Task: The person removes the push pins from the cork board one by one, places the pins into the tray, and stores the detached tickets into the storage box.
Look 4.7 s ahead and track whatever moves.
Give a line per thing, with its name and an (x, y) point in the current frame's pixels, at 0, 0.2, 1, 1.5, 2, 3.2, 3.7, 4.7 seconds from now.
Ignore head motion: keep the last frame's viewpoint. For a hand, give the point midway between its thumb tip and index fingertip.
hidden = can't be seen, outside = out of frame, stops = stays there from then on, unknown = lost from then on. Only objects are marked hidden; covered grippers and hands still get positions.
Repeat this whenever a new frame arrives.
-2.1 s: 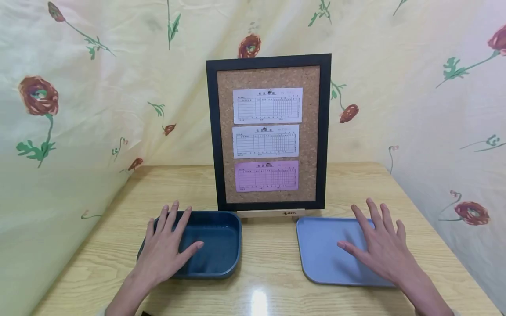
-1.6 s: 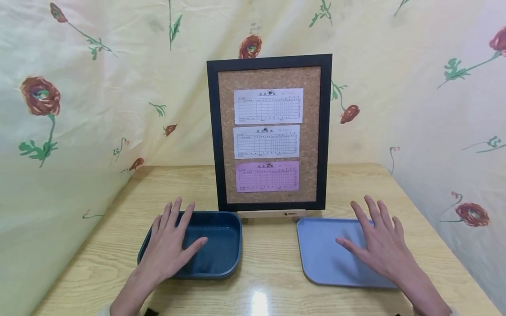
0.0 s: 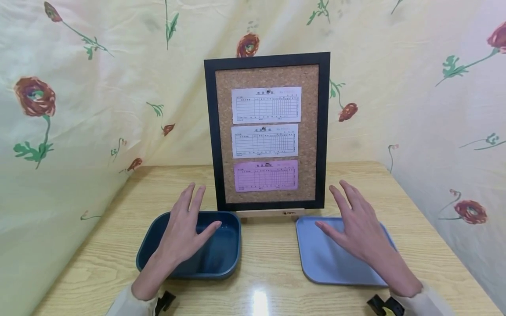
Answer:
right hand: (331, 205) (326, 201) (318, 197) (314, 194) (309, 191) (298, 185) (296, 182) (293, 177)

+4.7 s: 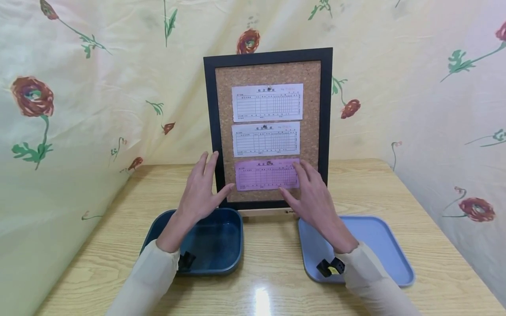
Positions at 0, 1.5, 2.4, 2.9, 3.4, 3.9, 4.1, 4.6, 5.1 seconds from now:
left hand: (234, 168) (240, 173) (243, 172) (243, 172) (244, 172) (244, 171) (244, 171) (246, 171) (248, 171)
right hand: (295, 176) (286, 173) (284, 172) (282, 171) (280, 170) (280, 169) (281, 169) stops

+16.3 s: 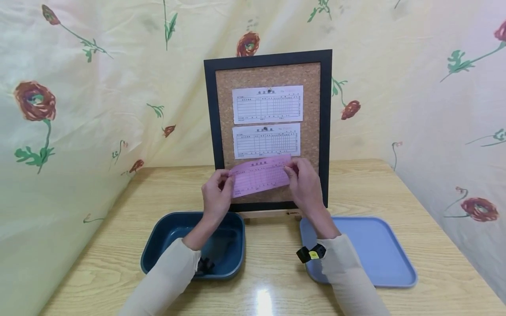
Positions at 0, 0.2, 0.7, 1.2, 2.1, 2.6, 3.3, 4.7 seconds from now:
pink paper ticket: (261, 175) (260, 174) (256, 171) (235, 179) (182, 204) (182, 222) (190, 245) (195, 257)
left hand: (242, 174) (241, 174) (234, 170) (211, 179) (159, 205) (161, 220) (172, 236) (179, 217)
right hand: (295, 167) (299, 167) (317, 171) (338, 182) (354, 207) (356, 226) (355, 240) (356, 223)

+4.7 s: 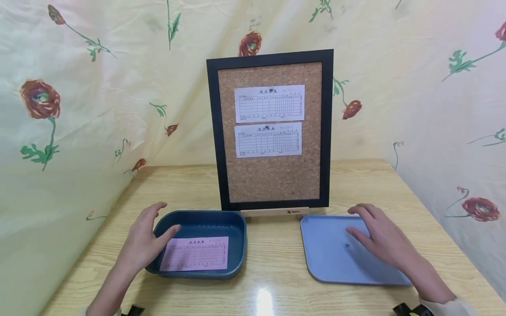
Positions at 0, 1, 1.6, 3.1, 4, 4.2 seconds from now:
left hand: (181, 215) (208, 193) (218, 183) (227, 161) (230, 155) (232, 155)
right hand: (357, 221) (337, 193) (328, 178) (306, 154) (299, 147) (298, 146)

